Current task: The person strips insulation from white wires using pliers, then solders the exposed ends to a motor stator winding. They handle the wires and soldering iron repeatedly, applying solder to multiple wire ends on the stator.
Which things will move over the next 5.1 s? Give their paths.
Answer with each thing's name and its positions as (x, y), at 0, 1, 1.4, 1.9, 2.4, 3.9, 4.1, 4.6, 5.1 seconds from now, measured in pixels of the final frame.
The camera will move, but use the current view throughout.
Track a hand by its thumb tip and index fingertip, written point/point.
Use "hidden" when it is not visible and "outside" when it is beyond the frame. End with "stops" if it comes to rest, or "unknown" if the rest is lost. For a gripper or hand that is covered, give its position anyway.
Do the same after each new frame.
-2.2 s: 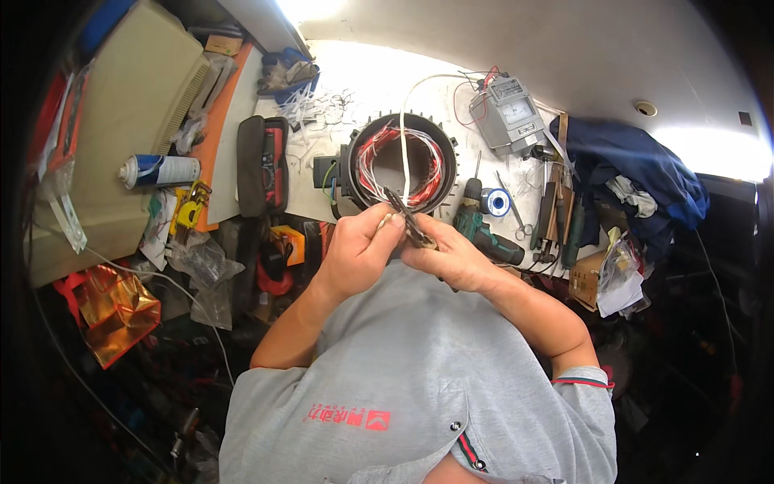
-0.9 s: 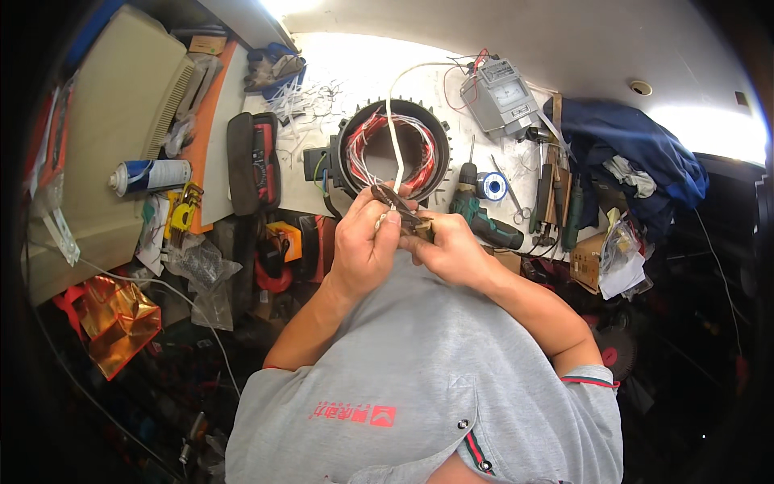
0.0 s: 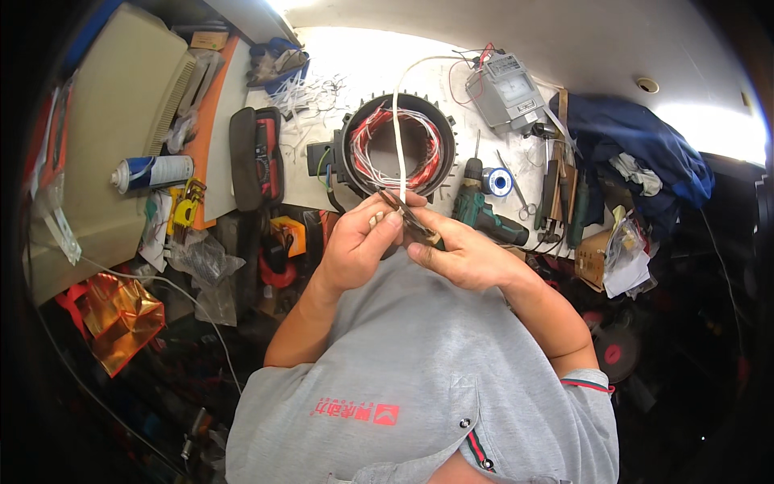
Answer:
metal pliers: (414, 223) (416, 227) (462, 236) (517, 217) (518, 184) stops
long white insulation sleeve: (395, 109) (394, 109) (391, 46) (449, 46) (496, 65) stops
short white sleeve pieces: (375, 219) (370, 223) (400, 133) (420, 78) (434, 99) stops
blue solder spool: (498, 181) (498, 181) (498, 181) (498, 181) (498, 181) (515, 205) (520, 210) (502, 206) (516, 200)
left hand: (393, 218)/(410, 229) (362, 182)/(391, 188) (255, 86)/(263, 99) (418, 90)/(410, 90) (419, 45)/(418, 38) (493, 215)/(490, 190) (507, 219)/(504, 196) (480, 206)/(474, 205) (475, 195)/(480, 194)
right hand: (408, 252)/(396, 222) (414, 261)/(416, 252) (448, 269)/(435, 242) (496, 224)/(515, 212) (507, 193)/(526, 181) (547, 199)/(515, 204) (549, 205)/(518, 209) (516, 212)/(509, 208) (529, 206)/(517, 206)

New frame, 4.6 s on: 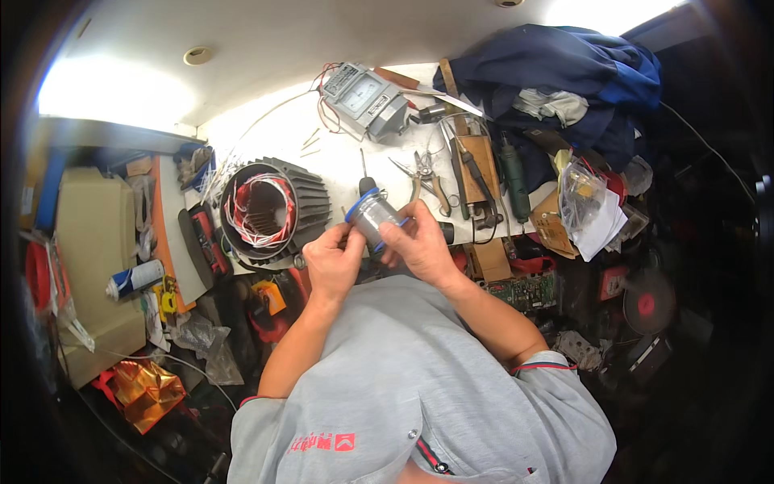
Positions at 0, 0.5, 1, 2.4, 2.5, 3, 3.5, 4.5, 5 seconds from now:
blue solder spool: (377, 220) (385, 210) (390, 242) (339, 153) (338, 155) (323, 163) stops
length of solder wire: hidden (353, 200) (297, 223) (304, 293) (300, 282) (306, 284) (267, 280) (279, 282) (282, 284)
black soldering iron: (472, 167) (472, 167) (472, 167) (472, 167) (472, 167) (472, 167) (472, 167) (473, 170) (502, 152)
left hand: (356, 229)/(355, 229) (335, 224)/(340, 221) (236, 252)/(246, 241) (297, 354)/(290, 347) (304, 337)/(297, 331) (311, 296)/(301, 288) (252, 292)/(251, 289) (259, 290)/(252, 286) (260, 289)/(251, 294)
right hand: (383, 223)/(393, 218) (395, 211)/(401, 212) (418, 230)/(389, 211) (334, 167)/(349, 142) (333, 167)/(347, 143) (310, 295)/(311, 285) (295, 241)/(298, 227) (453, 192)/(462, 192) (490, 173)/(502, 161)

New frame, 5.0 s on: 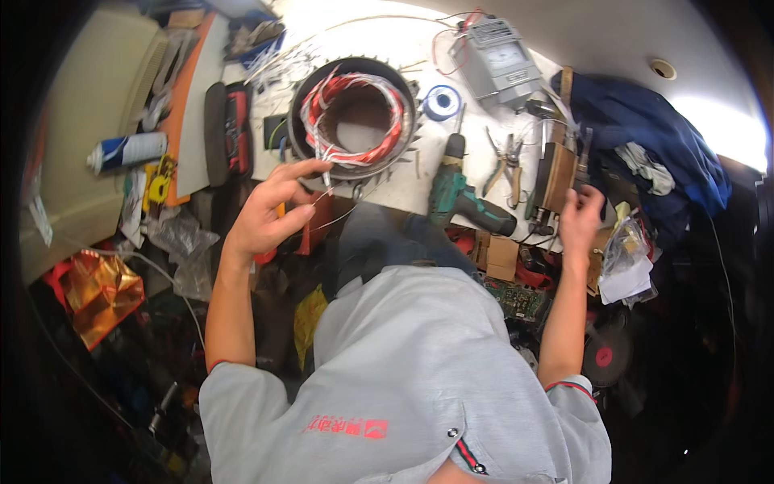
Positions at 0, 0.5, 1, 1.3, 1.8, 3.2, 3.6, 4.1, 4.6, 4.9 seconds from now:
length of solder wire: (340, 214) (334, 203) (335, 203) (335, 203) (332, 198) (332, 206) (325, 198) (317, 193) (327, 201) (327, 197)
black soldering iron: (580, 175) (522, 220) (436, 238) (434, 239) (427, 238) (414, 242) (409, 243) (414, 230) (422, 211) (422, 209)
left hand: (308, 212)/(292, 214) (309, 215)/(301, 214) (314, 213)/(299, 211) (314, 214)/(300, 212) (313, 213)/(298, 211) (312, 205)/(301, 202) (299, 205)/(298, 200) (300, 212)/(301, 210) (310, 228)/(308, 223) (314, 220)/(311, 217)
right hand: (571, 191)/(584, 186) (514, 290)/(527, 206) (437, 255)/(436, 233) (428, 260)/(439, 227) (422, 264)/(429, 238) (413, 272)/(413, 244) (408, 273)/(408, 246) (421, 258)/(413, 233) (431, 239)/(421, 217) (432, 235)/(419, 214)

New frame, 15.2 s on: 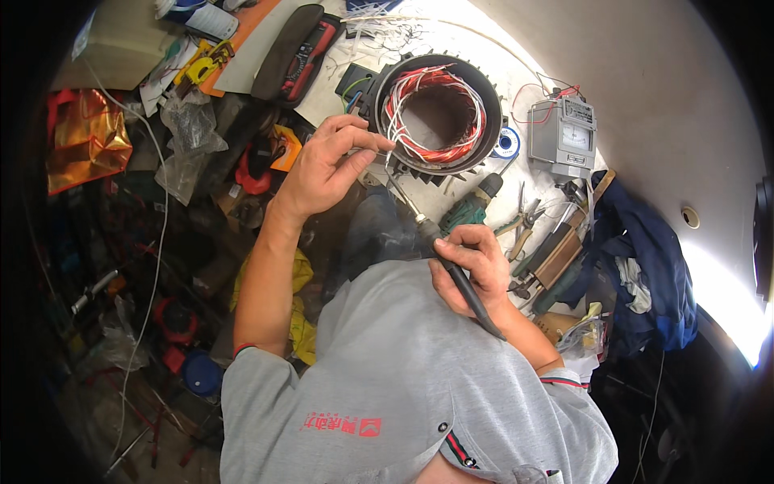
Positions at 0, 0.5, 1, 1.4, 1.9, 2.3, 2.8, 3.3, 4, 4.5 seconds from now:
black soldering iron: (433, 238) (452, 220) (450, 216) (451, 215) (451, 215) (451, 216) (469, 236) (419, 283) (381, 254) (380, 253)
left hand: (371, 154)/(369, 149) (369, 153)/(369, 148) (372, 153)/(372, 148) (370, 153)/(379, 148) (370, 153)/(380, 148) (371, 153)/(372, 149) (372, 155)/(377, 152) (379, 152)/(390, 150) (382, 154)/(393, 150) (383, 160)/(385, 157)
right hand: (436, 259)/(442, 243) (459, 239)/(460, 219) (460, 233)/(458, 214) (463, 231)/(458, 212) (464, 231)/(459, 211) (465, 233)/(459, 213) (478, 260)/(478, 236) (405, 306)/(423, 292) (368, 279)/(375, 261) (365, 277)/(374, 259)

